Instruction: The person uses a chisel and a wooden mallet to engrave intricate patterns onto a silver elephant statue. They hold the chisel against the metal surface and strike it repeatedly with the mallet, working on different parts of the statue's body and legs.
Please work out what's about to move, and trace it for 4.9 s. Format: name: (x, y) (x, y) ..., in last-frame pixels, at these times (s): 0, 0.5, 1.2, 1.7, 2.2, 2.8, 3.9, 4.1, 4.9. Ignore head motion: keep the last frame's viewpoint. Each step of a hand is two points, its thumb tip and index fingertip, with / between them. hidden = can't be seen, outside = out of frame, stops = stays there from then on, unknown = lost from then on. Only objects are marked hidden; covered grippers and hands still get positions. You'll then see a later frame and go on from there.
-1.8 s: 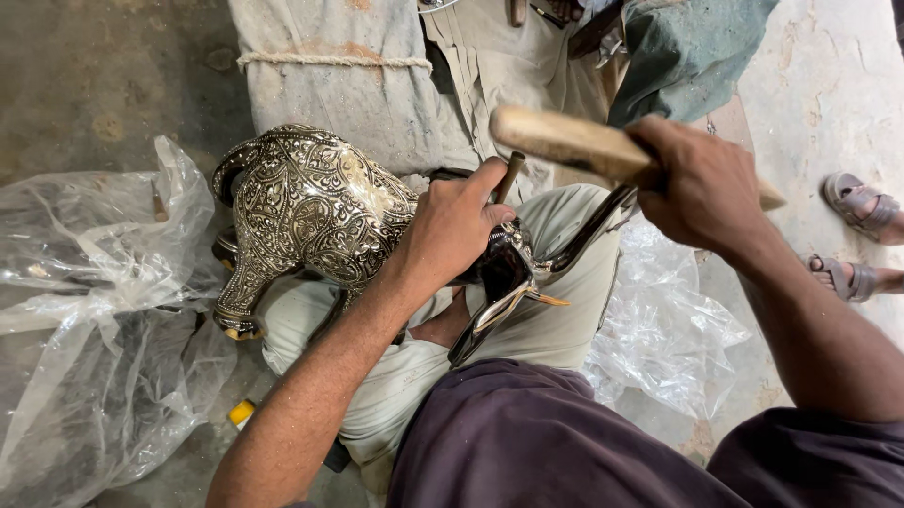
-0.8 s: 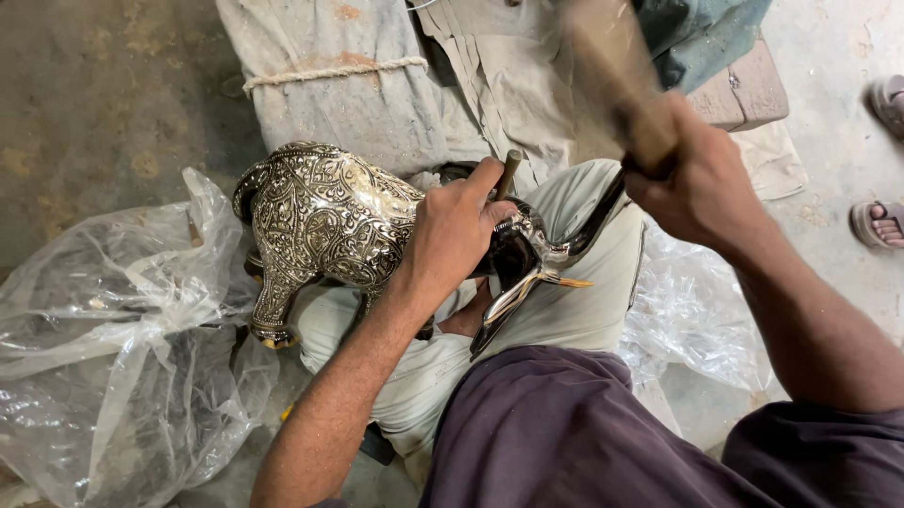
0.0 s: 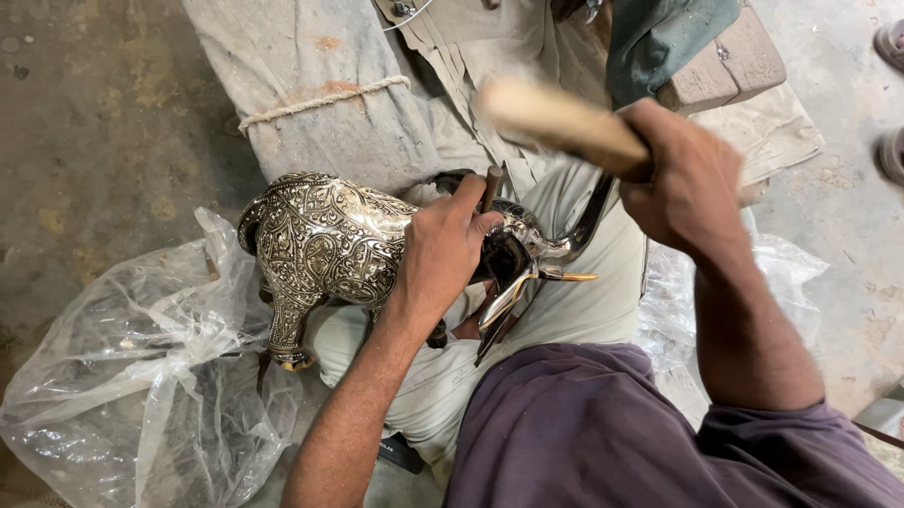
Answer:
small metal chisel: (490, 190) (490, 189) (486, 194) (484, 205) (413, 213) (466, 209) stops
flat wooden mallet: (600, 138) (604, 117) (593, 149) (611, 183) (651, 215) (609, 188) (609, 177) (600, 157) (617, 154)
left hand: (505, 217)/(483, 187) (504, 218)/(483, 191) (498, 226)/(480, 196) (495, 226)/(477, 196) (436, 227)/(414, 203) (481, 229)/(464, 188) (480, 230)/(461, 203) (479, 235)/(468, 193) (482, 231)/(469, 194)
right hand: (630, 163)/(623, 131) (604, 174)/(623, 141) (629, 177)/(618, 151) (625, 186)/(622, 177) (620, 260)/(642, 231) (619, 237)/(634, 168) (631, 186)/(618, 150) (623, 193)/(623, 142) (620, 198)/(618, 162)

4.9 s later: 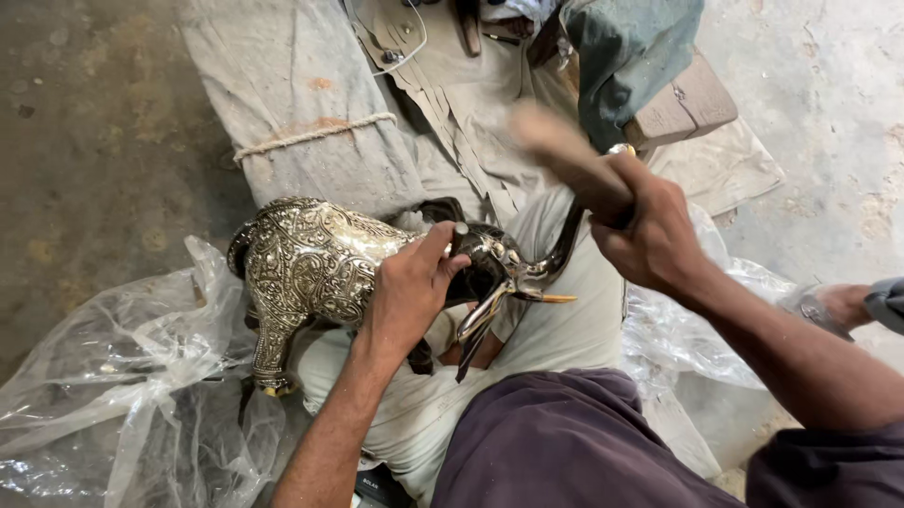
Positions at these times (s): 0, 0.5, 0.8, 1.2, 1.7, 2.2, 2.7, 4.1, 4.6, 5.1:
small metal chisel: (458, 238) (458, 241) (461, 247) (461, 247) (457, 254) (432, 210) (489, 180) (478, 175) stops
flat wooden mallet: (590, 176) (589, 172) (581, 201) (581, 197) (585, 221) (605, 224) (615, 148) (587, 104) (618, 132) (624, 146)
left hand: (471, 256)/(458, 223) (470, 263)/(452, 236) (468, 267)/(455, 239) (467, 269)/(454, 244) (466, 271)/(457, 242) (463, 228)/(444, 206) (496, 219)/(496, 171) (489, 208)/(488, 182) (487, 210)/(481, 183) (484, 208)/(480, 181)
right hand: (598, 216)/(592, 184) (604, 217)/(593, 186) (611, 219)/(597, 179) (605, 222)/(594, 183) (610, 224)/(591, 195) (625, 244)/(609, 201) (625, 207)/(625, 153) (621, 142)/(612, 112) (620, 137)/(612, 122) (619, 137)/(616, 135)

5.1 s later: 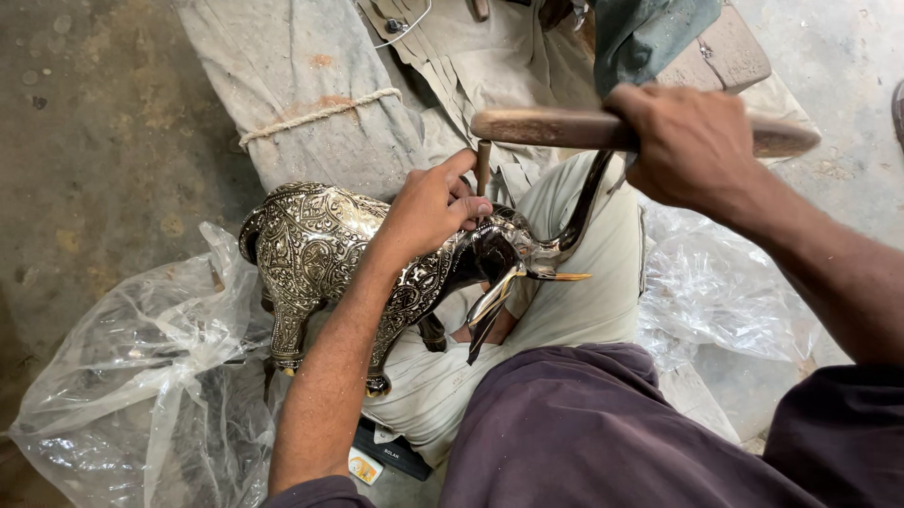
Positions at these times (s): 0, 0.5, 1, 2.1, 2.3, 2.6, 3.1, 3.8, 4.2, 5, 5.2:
small metal chisel: (482, 169) (480, 174) (475, 174) (474, 184) (479, 188) (474, 191) (471, 190) (469, 200) (469, 205) stops
flat wooden mallet: (636, 133) (593, 100) (609, 129) (599, 118) (592, 130) (604, 121) (595, 138) (584, 130) (629, 167) (595, 152) (583, 139)
left hand: (491, 200)/(487, 172) (491, 208)/(476, 182) (490, 208)/(473, 176) (490, 214)/(471, 186) (489, 216)/(471, 187) (486, 217)/(467, 190) (486, 218)/(467, 194) (481, 225)/(466, 194) (478, 225)/(464, 195) (476, 233)/(463, 201) (473, 235)/(464, 202)
right hand: (630, 123)/(627, 121) (636, 155)/(627, 122) (630, 152)/(618, 116) (631, 158)/(615, 113) (633, 160)/(610, 125) (628, 166)/(622, 123) (625, 172)/(612, 129) (623, 167)/(612, 126) (635, 170)/(620, 145) (619, 176)/(614, 130) (618, 182)/(616, 133)

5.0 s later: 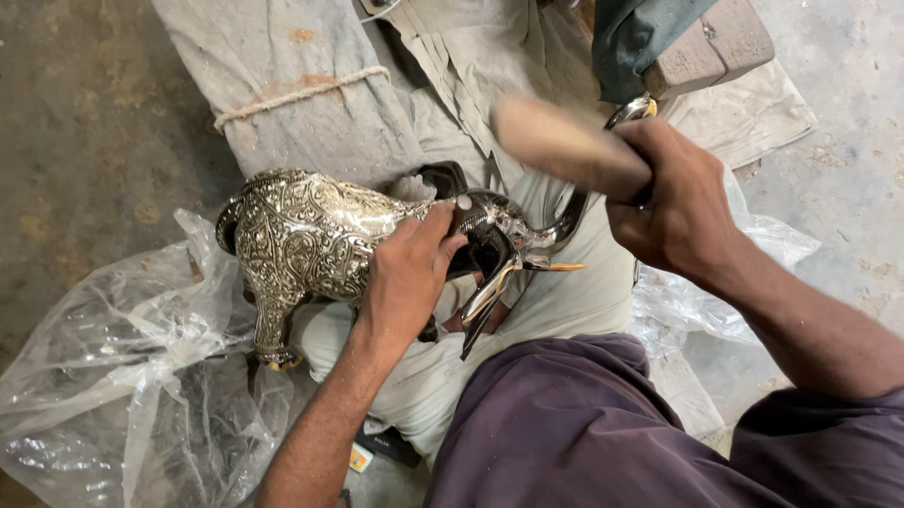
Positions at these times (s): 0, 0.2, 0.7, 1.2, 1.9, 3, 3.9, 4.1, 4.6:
engraved silver elephant statue: (339, 240) (339, 240) (339, 240) (365, 250) (385, 220) (387, 234) stops
small metal chisel: (459, 213) (457, 216) (457, 234) (330, 348) (337, 290) (447, 285) (528, 245) (534, 241) (543, 239)
flat wooden mallet: (593, 158) (581, 143) (580, 176) (612, 93) (612, 130) (623, 150) (670, 159) (653, 175) (687, 173)
left hand: (465, 239)/(452, 205) (462, 241)/(453, 207) (459, 248)/(455, 224) (342, 349)/(332, 349) (349, 308)/(346, 316) (477, 291)/(447, 276) (506, 249)/(535, 231) (502, 246)/(541, 228) (499, 251)/(539, 226)
right hand: (618, 184)/(615, 136) (616, 189)/(617, 138) (603, 184)/(602, 155) (604, 151)/(616, 102) (604, 163)/(614, 145) (617, 201)/(642, 180) (621, 198)/(625, 179) (630, 203)/(635, 181) (643, 223)/(649, 206)

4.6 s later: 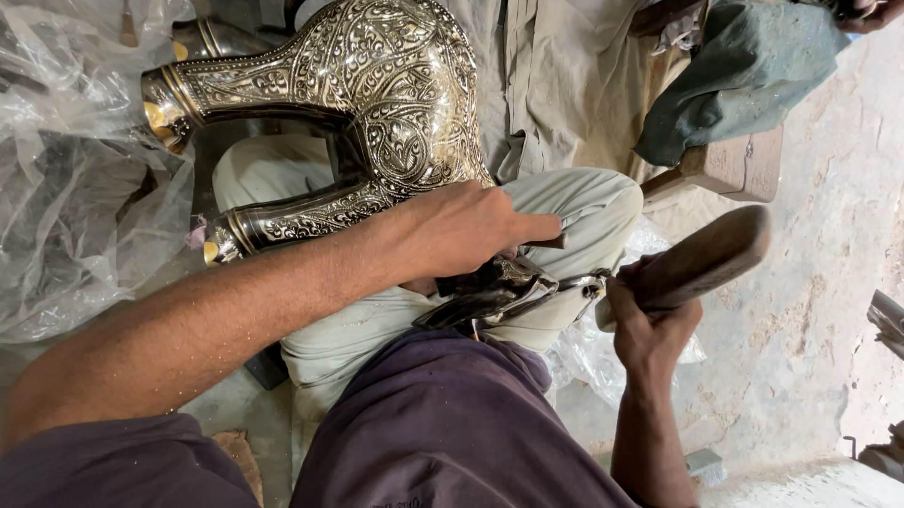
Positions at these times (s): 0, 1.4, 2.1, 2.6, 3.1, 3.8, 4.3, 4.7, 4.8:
engraved silver elephant statue: (405, 124) (463, 158) (477, 132) (418, 135) stops
small metal chisel: (542, 243) (116, 244) hidden hidden (510, 25) (521, 69) (526, 92) (521, 82) (521, 83)
rectangular sharpening stone: hidden hidden (145, 399) outside (491, 16) outside (475, 5) stops
left hand: (493, 225)/(546, 229) (172, 224)/(96, 222) (189, 407)/(127, 400) (110, 174)/(40, 98) (477, 9)/(482, 20) (433, 5)/outside (450, 35)/outside (450, 27)/outside (448, 27)/outside
right hand: (618, 283)/(633, 273) (501, 183)/(499, 166) (488, 118)/(492, 107) (574, 73)/(588, 49) (535, 67)/outside (536, 67)/(525, 63) (535, 97)/(523, 77) (519, 93)/(515, 65) (520, 93)/(516, 65)

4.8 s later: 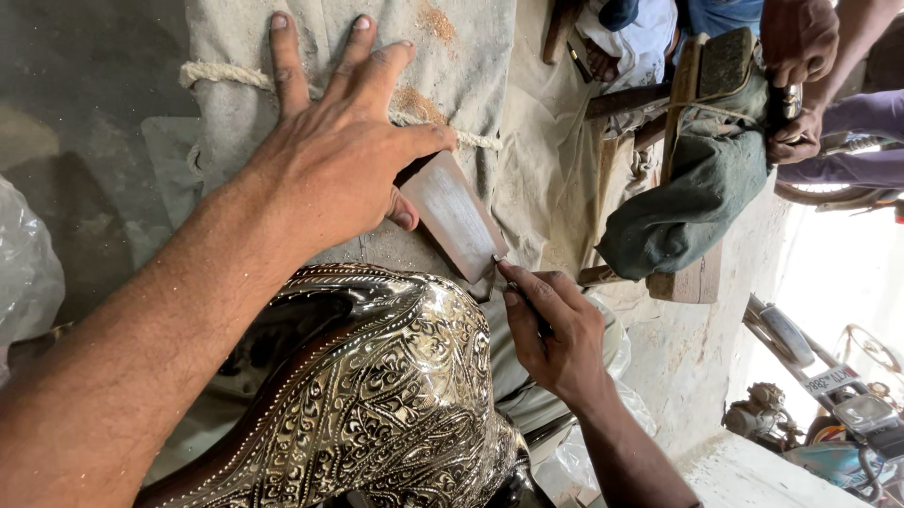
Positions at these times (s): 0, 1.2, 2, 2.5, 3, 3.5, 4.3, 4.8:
small metal chisel: (514, 282) (496, 270) (504, 276) hidden hidden hidden hidden hidden
rectangular sharpening stone: (452, 214) (449, 207) (460, 202) (443, 193) (450, 202) stops
left hand: (416, 212)/(438, 145) (419, 217)/(453, 142) (418, 205)/(452, 134) (415, 210)/(452, 137) (411, 204)/(452, 137) (405, 215)/(442, 144) (411, 214)/(450, 142) (421, 213)/(460, 139)
right hand: (512, 291)/(506, 261) (500, 258)/(494, 243) (491, 240)/(486, 224) (479, 228)/(477, 213) (491, 230)/(482, 220) (487, 230)/(477, 227) (476, 219)/(475, 209) (487, 216)/(488, 206)

